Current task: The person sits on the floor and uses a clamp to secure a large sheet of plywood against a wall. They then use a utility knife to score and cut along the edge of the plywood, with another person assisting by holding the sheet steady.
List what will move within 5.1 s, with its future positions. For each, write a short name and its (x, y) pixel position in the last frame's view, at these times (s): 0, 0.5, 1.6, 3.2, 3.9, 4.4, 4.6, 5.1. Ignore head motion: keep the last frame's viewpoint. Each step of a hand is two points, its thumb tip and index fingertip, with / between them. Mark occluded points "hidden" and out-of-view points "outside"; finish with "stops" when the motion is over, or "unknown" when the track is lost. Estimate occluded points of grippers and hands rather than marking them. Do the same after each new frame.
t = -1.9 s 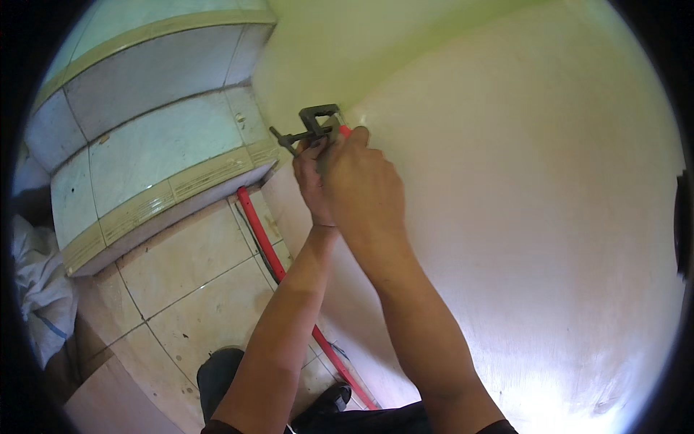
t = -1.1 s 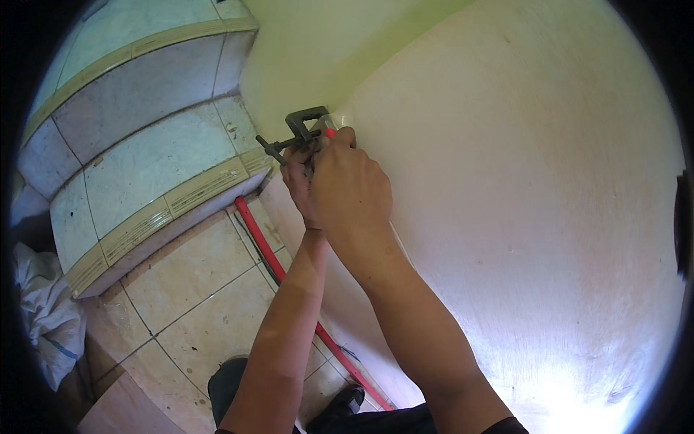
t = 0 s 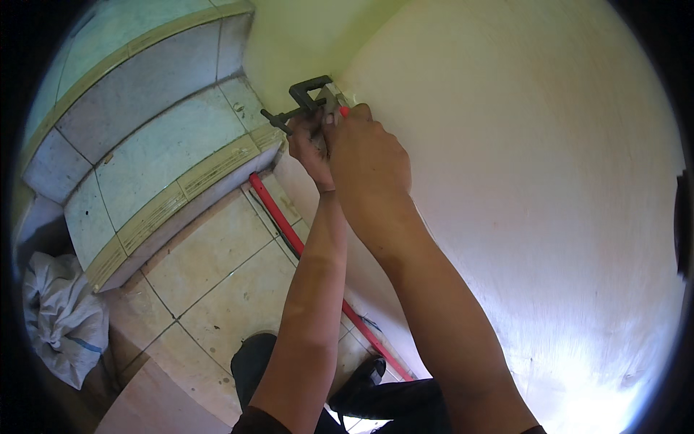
red utility knife: (345, 112) (354, 126) (393, 187) (413, 220) (435, 261) (445, 283) (449, 294) (449, 299)
left hand: (334, 117)/(322, 110) (329, 118)/(322, 113) (352, 149)/(334, 126) (423, 249)/(391, 198) (420, 251)/(391, 196) (420, 250)/(388, 197) (419, 249)/(387, 197) (438, 268)/(412, 210)
right hand: (328, 121)/(356, 134) (345, 137)/(366, 147) (389, 201)/(404, 210) (410, 236)/(423, 243) (430, 272)/(444, 280) (442, 291)/(454, 299) (446, 303)/(458, 309) (444, 309)/(456, 314)

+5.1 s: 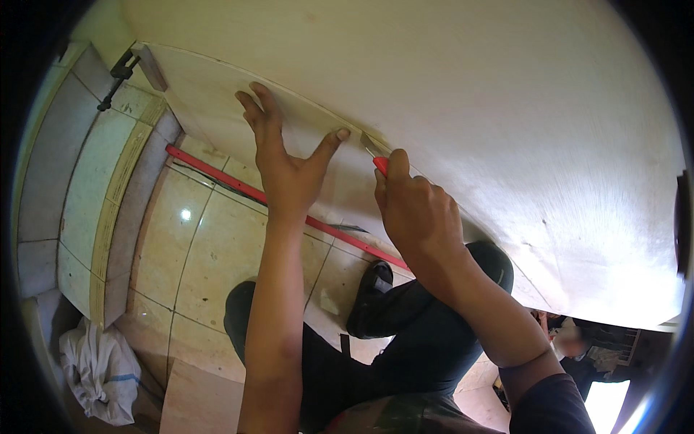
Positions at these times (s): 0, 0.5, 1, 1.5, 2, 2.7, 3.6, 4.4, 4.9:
red utility knife: (382, 165) (406, 181) (396, 174) (404, 168) (405, 165) (446, 198) (469, 222) (493, 250) (492, 250)
left hand: (343, 131)/(263, 83) (347, 132)/(258, 82) (387, 166)/(295, 99) (397, 171)/(329, 139) (414, 166)/(336, 140) (417, 166)/(334, 139) (431, 172)/(328, 142) (410, 163)/(325, 143) (444, 193)/(394, 165)
right hand: (380, 179)/(403, 181) (405, 193)/(423, 194) (397, 187)/(415, 187) (401, 180)/(421, 182) (403, 175)/(424, 183) (444, 209)/(458, 213) (468, 233)/(480, 235) (490, 258)/(500, 259) (490, 258)/(498, 262)

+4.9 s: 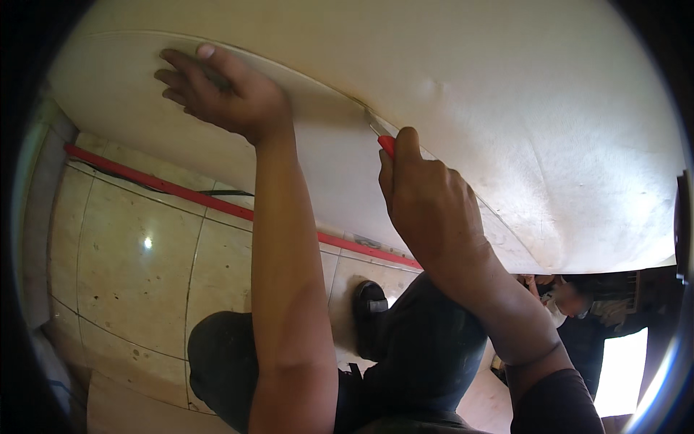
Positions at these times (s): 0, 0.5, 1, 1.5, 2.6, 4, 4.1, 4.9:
red utility knife: (387, 144) (410, 159) (419, 164) (382, 139) (432, 175) (478, 218) (475, 218) (474, 211)
left hand: (212, 42)/(171, 53) (225, 27)/(169, 55) (224, 26)/(171, 58) (223, 28)/(170, 58) (221, 27)/(170, 61) (209, 35)/(180, 52) (206, 48)/(192, 56) (437, 174)/(359, 120)
right hand: (387, 160)/(410, 167) (406, 171)/(427, 173) (408, 175)/(432, 179) (380, 154)/(403, 160) (426, 186)/(444, 186) (475, 224)/(485, 224) (475, 224)/(485, 224) (472, 218)/(484, 220)

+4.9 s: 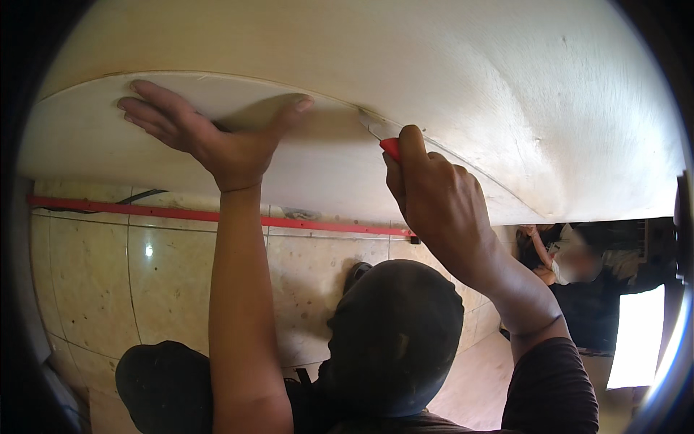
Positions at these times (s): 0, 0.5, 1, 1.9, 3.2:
red utility knife: (390, 148) (429, 165) (447, 177) (489, 199) (512, 215)
left hand: (310, 105)/(142, 85) (290, 99)/(137, 80) (273, 89)/(129, 87) (251, 85)/(128, 81) (194, 100)/(130, 90)
right hand: (388, 160)/(412, 160) (423, 172)/(443, 175) (449, 186)/(464, 185) (484, 201)/(494, 202) (509, 217)/(517, 216)

